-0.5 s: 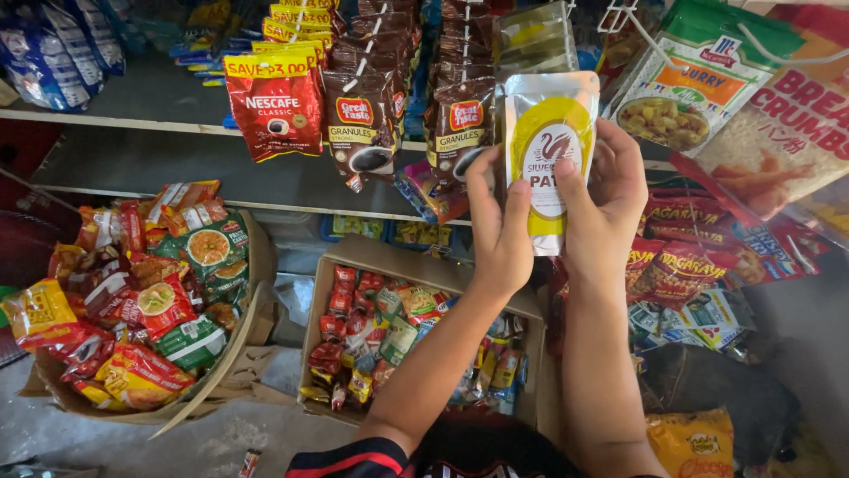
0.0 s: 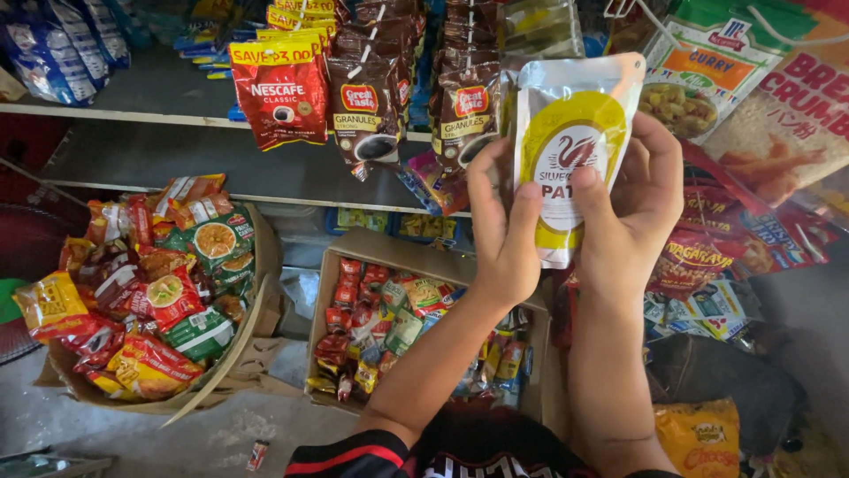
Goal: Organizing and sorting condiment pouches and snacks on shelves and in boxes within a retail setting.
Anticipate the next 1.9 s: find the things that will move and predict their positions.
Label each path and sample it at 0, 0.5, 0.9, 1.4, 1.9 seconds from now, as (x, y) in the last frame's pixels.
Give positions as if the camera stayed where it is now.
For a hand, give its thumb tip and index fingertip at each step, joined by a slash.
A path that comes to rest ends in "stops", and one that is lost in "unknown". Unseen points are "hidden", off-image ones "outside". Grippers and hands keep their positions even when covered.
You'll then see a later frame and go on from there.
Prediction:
silver and yellow Silver Swan patis pouch: (573, 157) (522, 209) (485, 277) (458, 314) (437, 338)
left hand: (529, 187)/(511, 144) (489, 229)/(479, 197) (463, 288)/(454, 264) (444, 322)/(436, 308) (428, 343)/(422, 332)
right hand: (579, 166)/(624, 124) (523, 219)/(563, 181) (483, 280)/(510, 253) (458, 315)/(474, 298) (440, 344)/(451, 330)

